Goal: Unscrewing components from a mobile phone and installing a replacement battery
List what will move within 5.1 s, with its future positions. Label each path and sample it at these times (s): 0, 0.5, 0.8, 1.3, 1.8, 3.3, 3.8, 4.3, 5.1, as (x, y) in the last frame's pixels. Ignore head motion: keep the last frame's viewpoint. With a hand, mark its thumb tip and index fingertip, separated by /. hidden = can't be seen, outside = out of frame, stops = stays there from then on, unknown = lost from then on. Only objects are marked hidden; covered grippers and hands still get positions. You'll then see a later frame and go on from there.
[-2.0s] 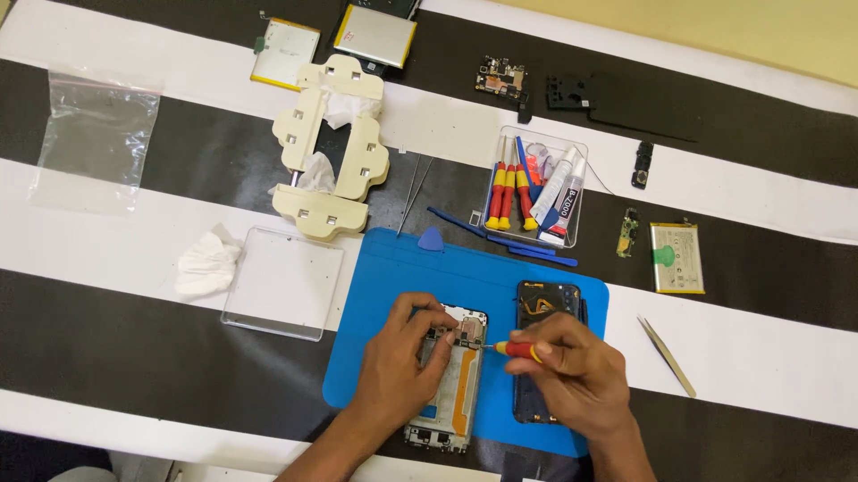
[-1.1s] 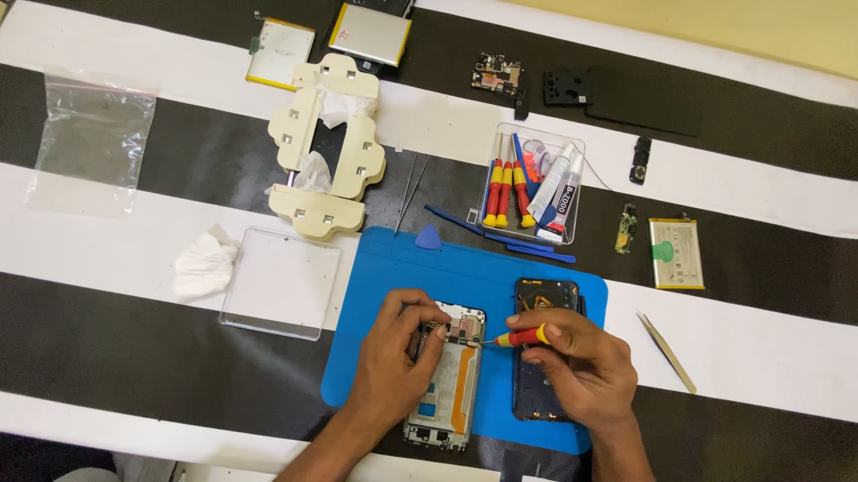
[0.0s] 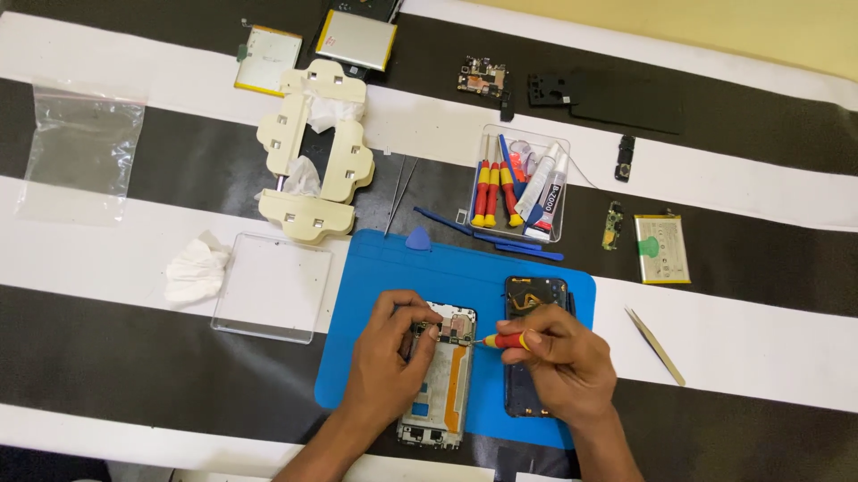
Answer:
red and yellow screwdriver: (504, 341) (492, 343) (505, 330) (499, 345) (492, 339) (462, 299) (450, 286) (451, 285) (437, 263)
left hand: (433, 327)/(439, 321) (433, 329)/(439, 320) (433, 327)/(439, 321) (432, 329)/(439, 321) (504, 361)/(481, 334) (478, 321)/(479, 306) (466, 304)/(465, 293) (467, 305)/(467, 293) (445, 266)/(448, 240)
right hand: (516, 348)/(524, 340) (490, 366)/(503, 340) (517, 335)/(528, 324) (516, 353)/(504, 345) (501, 344)/(502, 336) (483, 335)/(485, 327) (464, 348)/(472, 341) (469, 348)/(477, 347) (483, 303)/(487, 300)

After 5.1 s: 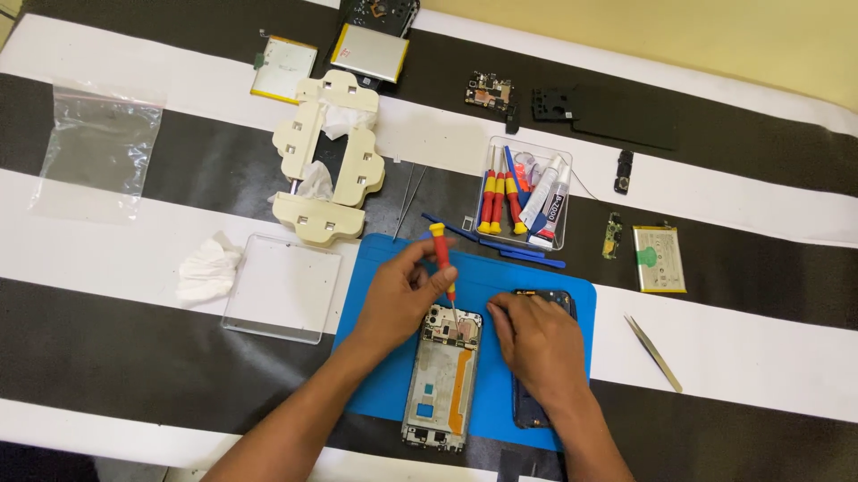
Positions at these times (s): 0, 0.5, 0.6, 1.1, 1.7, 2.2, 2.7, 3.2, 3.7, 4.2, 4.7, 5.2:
red and yellow screwdriver: (445, 268) (453, 255) (455, 258) (451, 272) (451, 272) (451, 272) (451, 272) (452, 272) (449, 257) (440, 245) stops
left hand: (454, 270)/(456, 245) (466, 271)/(454, 220) (468, 272)/(456, 220) (442, 312)/(438, 278) (435, 355)/(455, 332) (439, 354)/(457, 326) (431, 340)/(440, 322) (443, 326)/(433, 313) (443, 298)/(431, 289) (409, 323)/(411, 315) (413, 332)/(414, 322) (415, 331)/(416, 322)
right hand: (488, 308)/(493, 305) (525, 308)/(524, 301) (546, 311)/(547, 305) (542, 387)/(553, 362) (545, 386)/(553, 379) (560, 379)/(563, 369) (567, 326)/(573, 300) (570, 373)/(575, 377) (571, 382)/(574, 389) (569, 392)/(572, 403) (620, 414)/(616, 412) (613, 418)/(617, 416)

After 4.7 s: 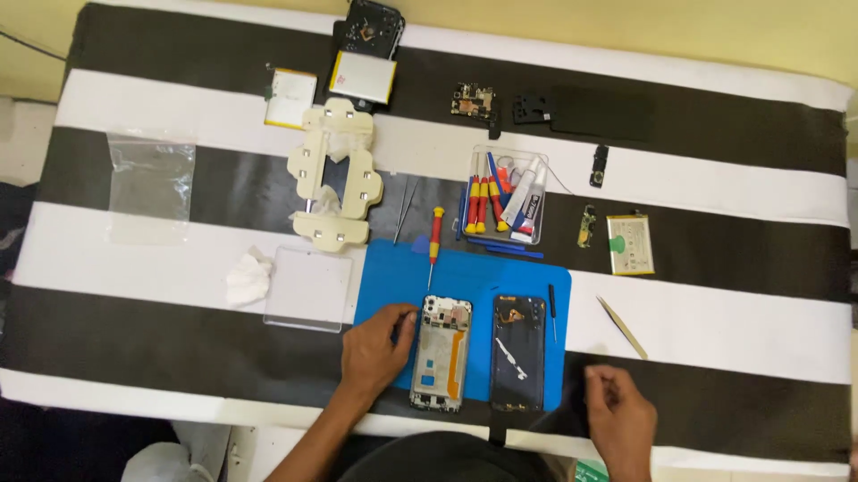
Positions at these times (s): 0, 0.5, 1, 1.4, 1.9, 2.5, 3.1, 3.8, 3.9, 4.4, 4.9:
silver phone battery with green tab: (630, 245) (630, 245) (630, 245) (626, 236) (603, 288) (457, 346) (442, 368) (439, 355) (440, 357) stops
left hand: (412, 318)/(413, 309) (412, 318)/(414, 309) (413, 317)/(416, 309) (411, 318)/(412, 310) (399, 323)/(397, 297) (455, 371)/(455, 349) (430, 366)/(431, 332) (419, 361)/(419, 335) (420, 361)/(420, 342) (422, 365)/(419, 343) (418, 367)/(418, 354)
right hand: (592, 376)/(590, 374) (588, 379)/(592, 377) (642, 303)/(653, 296) (609, 246)/(616, 252) (635, 297)/(641, 297) (454, 398)/(450, 358) (462, 363)/(462, 341) (460, 345)/(460, 316) (462, 349)/(462, 321) (461, 351)/(471, 312) (456, 359)/(462, 321)

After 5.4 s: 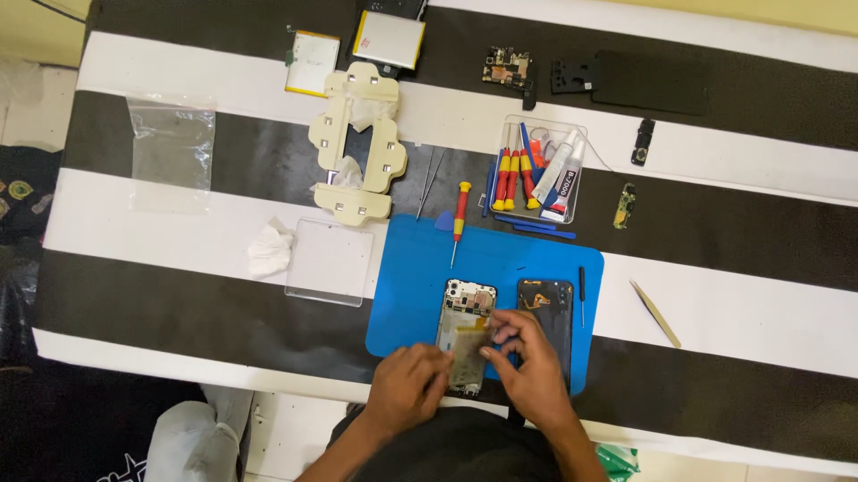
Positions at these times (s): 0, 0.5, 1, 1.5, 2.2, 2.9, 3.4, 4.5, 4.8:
silver phone battery with green tab: (466, 353) (479, 393) (468, 366) (569, 312) (648, 325) (525, 349) (467, 350) stops
left hand: (447, 369)/(448, 359) (451, 414)/(459, 407) (443, 377)/(442, 365) (442, 341)/(445, 325) (440, 343)/(444, 330) (441, 348)/(445, 332) (450, 360)/(443, 333) (447, 351)/(435, 355) (446, 350)/(434, 356)
right hand: (484, 354)/(493, 313) (514, 391)/(501, 378) (497, 369)/(496, 350) (604, 323)/(620, 312) (673, 339)/(687, 334) (562, 350)/(570, 338) (492, 333)/(493, 324) (483, 341)/(491, 321) (474, 350)/(490, 321)

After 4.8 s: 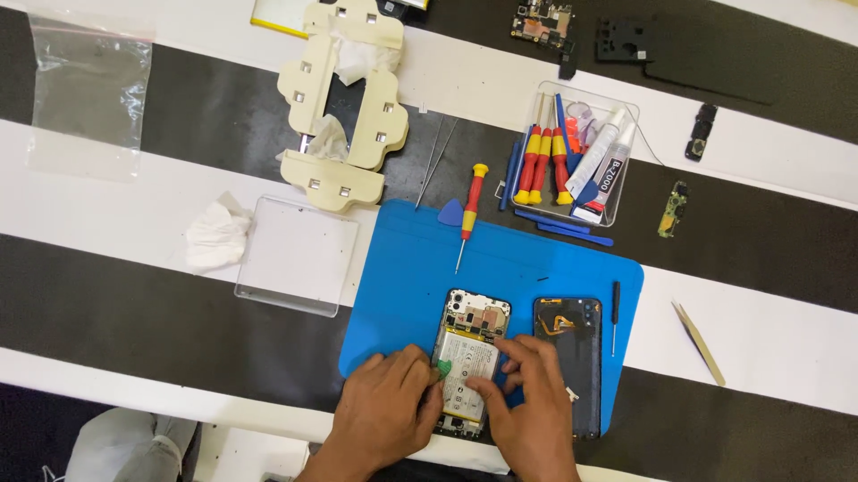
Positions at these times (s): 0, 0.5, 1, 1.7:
left hand: (441, 381)/(425, 388) (438, 383)/(422, 391) (431, 398)/(473, 358) (444, 397)/(472, 358)

